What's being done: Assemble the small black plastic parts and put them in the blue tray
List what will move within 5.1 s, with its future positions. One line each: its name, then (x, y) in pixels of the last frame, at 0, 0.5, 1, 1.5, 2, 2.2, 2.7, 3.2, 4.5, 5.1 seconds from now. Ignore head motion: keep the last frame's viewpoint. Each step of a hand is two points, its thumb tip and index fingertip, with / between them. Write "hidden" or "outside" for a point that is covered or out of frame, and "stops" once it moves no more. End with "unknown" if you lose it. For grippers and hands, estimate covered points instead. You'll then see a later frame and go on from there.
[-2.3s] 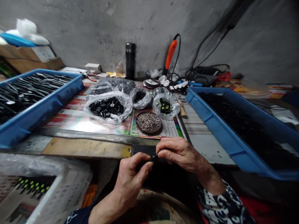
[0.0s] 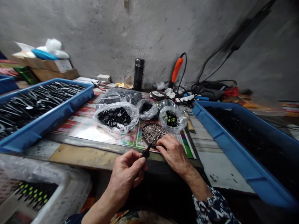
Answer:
black plastic stem assembly: (146, 154) (151, 157) (154, 159) (155, 161) (157, 159) (156, 160) (157, 160) (162, 161) (153, 152) (160, 156)
small black cap with green dot: hidden hidden hidden hidden hidden hidden hidden hidden (173, 120) (167, 158)
left hand: (148, 157)/(142, 160) (153, 160)/(148, 165) (157, 165)/(151, 167) (163, 165)/(156, 173) (162, 165)/(154, 172) (163, 165)/(155, 172) (164, 167)/(156, 174) (160, 170)/(162, 158) (156, 153)/(154, 154) (161, 160)/(157, 158)
right hand: (159, 144)/(158, 148) (158, 161)/(157, 166) (160, 162)/(157, 167) (155, 162)/(154, 163) (155, 157)/(155, 161) (156, 159)/(154, 161) (156, 160)/(156, 163) (164, 152)/(164, 158) (176, 120)/(174, 121) (169, 158)/(168, 158)

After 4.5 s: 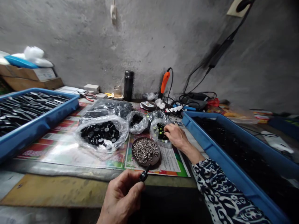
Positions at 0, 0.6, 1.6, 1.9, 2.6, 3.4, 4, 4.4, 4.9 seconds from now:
black plastic stem assembly: (143, 177) (151, 183) (159, 192) (159, 197) (160, 195) (164, 199) (160, 196) (160, 195) (157, 194)
small black cap with green dot: (164, 132) (159, 186) (161, 195) (161, 199) (161, 198) (165, 203) (162, 199) (162, 199) (159, 196)
left hand: (146, 180)/(145, 178) (152, 190)/(148, 185) (161, 202)/(155, 195) (163, 208)/(156, 200) (158, 205)/(159, 205) (169, 211)/(161, 204) (160, 202)/(157, 198) (163, 204)/(157, 196) (159, 204)/(154, 197)
right hand: (167, 132)/(165, 133) (161, 186)/(160, 185) (161, 197)/(166, 196) (161, 201)/(169, 189) (168, 190)/(174, 192) (167, 204)/(170, 195) (170, 201)/(163, 197) (169, 202)/(164, 195) (162, 203)/(160, 193)

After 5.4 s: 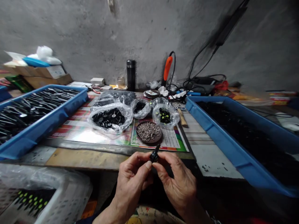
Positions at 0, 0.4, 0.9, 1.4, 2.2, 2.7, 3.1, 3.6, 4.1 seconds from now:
black plastic stem assembly: (154, 157) (154, 156) (152, 155) (150, 154) (147, 153) stops
small black cap with green dot: (155, 158) (155, 157) (153, 157) (151, 155) (148, 155) (146, 155) hidden hidden hidden
left hand: (155, 161)/(154, 159) (153, 160)/(152, 158) (152, 160)/(151, 157) (151, 157)/(150, 155) (146, 158)/(147, 156) (145, 159)/(146, 156) stops
right hand: (159, 161)/(158, 156) (158, 160)/(158, 156) (156, 159)/(156, 154) (155, 155)/(159, 142) (146, 151)/(150, 134) (145, 153)/(152, 144) (148, 152)/(149, 160) (147, 153)/(147, 159) (146, 154)/(147, 158)

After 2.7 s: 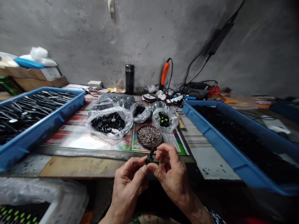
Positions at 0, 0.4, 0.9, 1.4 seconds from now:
right hand: (150, 159)/(156, 149) (153, 158)/(154, 166) (152, 159)/(152, 165) (151, 161)/(151, 164)

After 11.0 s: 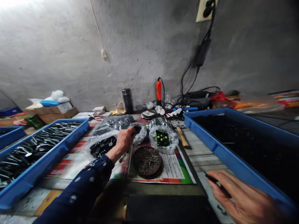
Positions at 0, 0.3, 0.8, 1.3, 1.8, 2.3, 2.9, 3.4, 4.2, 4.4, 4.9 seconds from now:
long black plastic part: (214, 180) (196, 182) (169, 188) (155, 200) (152, 208) (151, 209) (153, 204) (155, 201) (152, 206) (153, 208) (150, 208)
small black plastic cover: hidden (134, 142) (135, 167) (136, 182) (139, 187) (139, 189) (137, 184) (148, 200) (151, 203) (153, 206) (150, 208)
left hand: (136, 134)/(135, 132) (144, 144)/(143, 149) (154, 180)/(150, 171) (152, 197)/(149, 195) (150, 201)/(151, 197) (147, 198)/(150, 197) (142, 195)/(141, 193) (149, 211)/(153, 215) (154, 215)/(159, 220) (154, 215)/(157, 223) (153, 216)/outside
right hand: (212, 179)/(204, 175) (199, 188)/(194, 187) (167, 201)/(163, 192) (153, 214)/(152, 211) (149, 219)/(150, 222) (147, 222)/(150, 223) (149, 218)/(149, 215) (152, 214)/(149, 197) (151, 218)/(148, 198) (153, 209)/(152, 202) (148, 204)/(153, 212)

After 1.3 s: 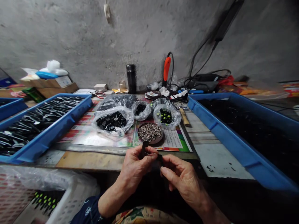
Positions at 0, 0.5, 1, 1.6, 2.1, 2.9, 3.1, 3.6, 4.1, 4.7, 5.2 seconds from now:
long black plastic part: (160, 159) (158, 164) (157, 164) (158, 162) (160, 160) (157, 163) (158, 164) (157, 164) (146, 158) (121, 152) (118, 152)
small black plastic cover: (145, 145) (147, 149) (146, 152) (145, 147) (155, 158) (157, 161) (158, 163) (156, 163) (145, 157) (121, 151) (118, 151)
left hand: (160, 154)/(156, 155) (158, 158)/(157, 156) (153, 157)/(156, 157) (150, 154)/(148, 155) (157, 164)/(158, 168) (161, 167)/(163, 171) (159, 168)/(161, 173) (160, 167)/(158, 176) (149, 159)/(149, 167) (120, 151)/(124, 159) (115, 151)/(121, 158)
right hand: (159, 167)/(156, 166) (156, 170)/(155, 173) (154, 172)/(154, 174) (155, 170)/(154, 169) (157, 168)/(155, 157) (158, 169)/(153, 158) (159, 164)/(156, 161) (155, 160)/(158, 167) (143, 155)/(149, 161) (125, 133)/(127, 138) (125, 127)/(126, 127)

